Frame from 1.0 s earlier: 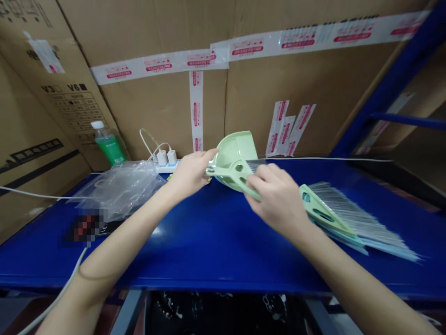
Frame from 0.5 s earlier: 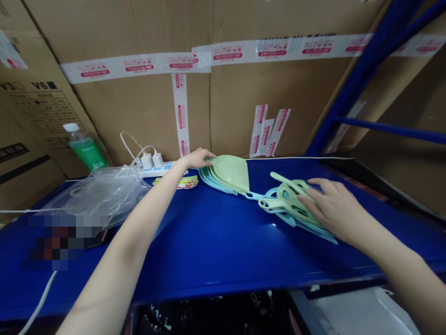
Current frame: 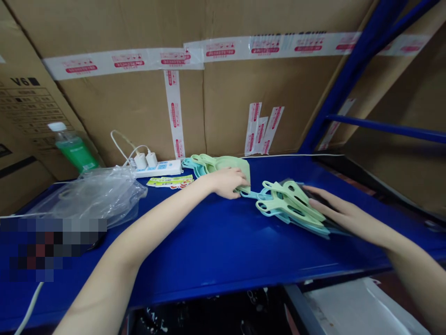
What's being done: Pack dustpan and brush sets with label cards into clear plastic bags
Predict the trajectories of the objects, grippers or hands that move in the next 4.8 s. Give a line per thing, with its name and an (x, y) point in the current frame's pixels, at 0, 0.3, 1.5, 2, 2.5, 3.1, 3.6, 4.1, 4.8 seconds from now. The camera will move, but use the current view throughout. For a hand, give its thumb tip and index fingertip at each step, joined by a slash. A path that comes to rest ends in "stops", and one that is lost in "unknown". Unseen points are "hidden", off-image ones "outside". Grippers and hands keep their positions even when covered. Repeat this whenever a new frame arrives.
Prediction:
green hand brush: (300, 198) (300, 198) (283, 201) (269, 199) (257, 196) (252, 197) (252, 197) (260, 202) (260, 202)
pile of hand brushes: (298, 213) (294, 212) (279, 212) (266, 211) (257, 207) (253, 209) (250, 207) (257, 212) (257, 212)
left hand: (237, 192)/(249, 187) (230, 191)/(236, 185) (258, 210)/(259, 180) (244, 214)/(247, 187) (229, 208)/(237, 183) (225, 208)/(232, 189) (218, 202)/(230, 188) (224, 205)/(227, 186) (198, 269)/(187, 265)

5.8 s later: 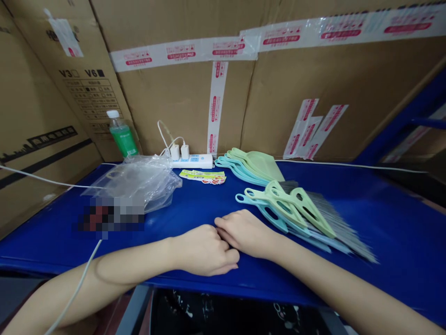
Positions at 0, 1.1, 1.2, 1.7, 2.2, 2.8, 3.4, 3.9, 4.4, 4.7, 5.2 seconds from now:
green hand brush: (311, 210) (311, 210) (311, 210) (311, 210) (311, 210) (311, 210) (314, 211) (316, 211) (316, 205) (319, 197) (321, 183)
pile of hand brushes: (307, 221) (307, 221) (307, 221) (307, 221) (307, 221) (307, 221) (307, 221) (307, 221) (306, 217) (315, 217) (324, 216)
left hand: (235, 267)/(222, 260) (233, 265)/(220, 260) (233, 265)/(220, 260) (233, 265)/(221, 260) (233, 265)/(221, 260) (233, 264)/(221, 260) (235, 264)/(222, 260) (233, 220)/(237, 200) (251, 204)/(252, 199) (266, 204)/(266, 203) (283, 211)/(282, 197)
right hand: (216, 229)/(222, 235) (218, 221)/(223, 224) (217, 221)/(222, 224) (218, 220)/(222, 223) (218, 222)/(222, 225) (221, 219)/(224, 221) (253, 190)/(247, 182) (290, 203)/(288, 197) (305, 200)/(293, 195) (297, 187)/(283, 185) (297, 181)/(283, 178)

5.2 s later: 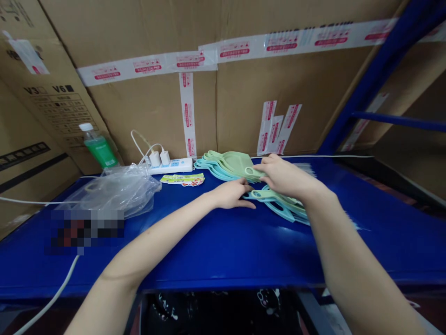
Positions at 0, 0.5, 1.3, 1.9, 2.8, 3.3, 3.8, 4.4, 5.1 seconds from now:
green dustpan: (236, 162) (238, 160) (213, 182) (208, 235) (199, 233) (204, 234) (208, 236) stops
green hand brush: (280, 177) (272, 181) (257, 182) (221, 210) (200, 223) stops
pile of hand brushes: (289, 206) (305, 206) stops
left hand: (253, 205)/(252, 193) (234, 173)/(238, 177) (207, 196)/(205, 202) (199, 248)/(200, 249) (170, 215)/(177, 209) (166, 212)/(172, 209) (175, 209)/(180, 214) stops
right hand: (261, 176)/(251, 175) (251, 182)/(241, 178) (231, 177)/(223, 173) (196, 209)/(189, 200) (186, 230)/(180, 199) (198, 246)/(186, 203) (203, 254)/(186, 208) (197, 237)/(188, 208) (197, 227)/(196, 205)

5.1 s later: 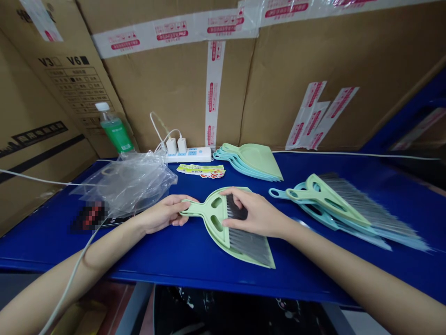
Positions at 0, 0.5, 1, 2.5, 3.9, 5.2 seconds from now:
green dustpan: (236, 234) (236, 233) (236, 234) (239, 242) stops
colorful label card: (201, 170) (201, 170) (201, 170) (201, 170) (194, 172) (210, 194)
left hand: (196, 204)/(201, 206) (198, 205)/(200, 206) (201, 207)/(202, 208) (201, 214)/(203, 215) (199, 213)/(201, 216) (198, 207)/(202, 214)
right hand: (221, 223)/(219, 199) (220, 223)/(219, 200) (217, 225)/(217, 203) (237, 190)/(229, 191) (209, 176)/(210, 181) (225, 191)/(228, 197)

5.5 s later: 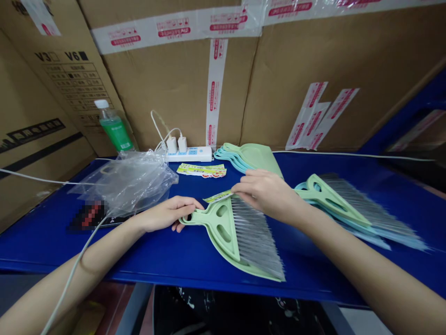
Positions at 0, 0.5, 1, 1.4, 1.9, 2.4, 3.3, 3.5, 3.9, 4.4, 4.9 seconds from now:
green dustpan: (242, 244) (242, 244) (243, 242) (243, 242) (243, 241) (243, 241) (238, 223) (236, 224) stops
green hand brush: (234, 228) (234, 228) (234, 228) (234, 227) (234, 228) (235, 227) (231, 213) (229, 215) stops
colorful label card: (220, 196) (246, 205) (255, 208) (257, 241) (256, 230) (257, 232) (253, 216) (250, 217) stops
left hand: (201, 207)/(204, 214) (202, 207)/(204, 215) (201, 208)/(204, 214) (202, 209)/(205, 215) (203, 212)/(204, 216) (202, 212)/(204, 215) (199, 203)/(203, 206) (200, 205)/(202, 207) (198, 197)/(199, 202) (184, 192)/(187, 191) (141, 186)/(150, 175)
right hand: (235, 190)/(234, 197) (246, 187)/(242, 197) (253, 199)/(243, 196) (242, 213)/(238, 228) (258, 235)/(245, 198) (256, 250)/(240, 200) (252, 187)/(247, 174) (248, 199)/(249, 176) (251, 197)/(250, 181) (253, 196)/(241, 185) (253, 196)/(250, 174)

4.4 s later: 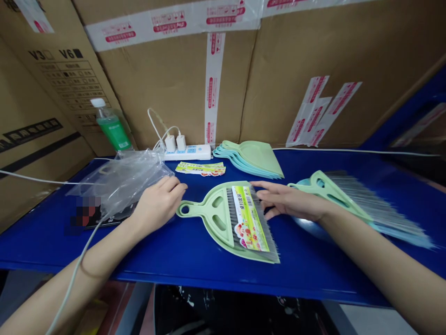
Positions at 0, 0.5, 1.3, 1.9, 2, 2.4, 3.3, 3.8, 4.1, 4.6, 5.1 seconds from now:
green dustpan: (234, 226) (234, 226) (243, 218) (251, 216) (251, 214) (250, 204) (250, 209) (241, 208) (238, 212) (237, 210) (242, 207)
green hand brush: (229, 216) (228, 216) (237, 211) (243, 208) (243, 207) (242, 197) (241, 203) (235, 199) (232, 205) (231, 202) (235, 201)
colorful label card: (249, 219) (248, 219) (256, 214) (265, 211) (266, 209) (265, 200) (262, 205) (256, 204) (254, 209) (252, 206) (257, 205)
clear plastic bag: (125, 181) (122, 179) (156, 184) (139, 187) (137, 187) (143, 191) (144, 194) (150, 198) (150, 199) (155, 198) (166, 198)
left hand: (181, 191)/(185, 190) (138, 185)/(147, 174) (190, 211)/(197, 211) (173, 208)/(189, 206) (171, 208)/(182, 210) (182, 218)/(196, 220) (185, 207)/(184, 214) (200, 210)/(194, 220) (200, 211)/(194, 220) (184, 194)/(188, 196) (168, 192)/(179, 186)
right hand: (252, 194)/(240, 183) (251, 194)/(249, 172) (249, 203)/(247, 188) (251, 195)/(247, 182) (253, 193)/(248, 179) (254, 185)/(252, 172) (252, 190)/(253, 179) (248, 188)/(250, 178) (245, 193)/(247, 181) (244, 193)/(248, 181) (248, 190)/(251, 179)

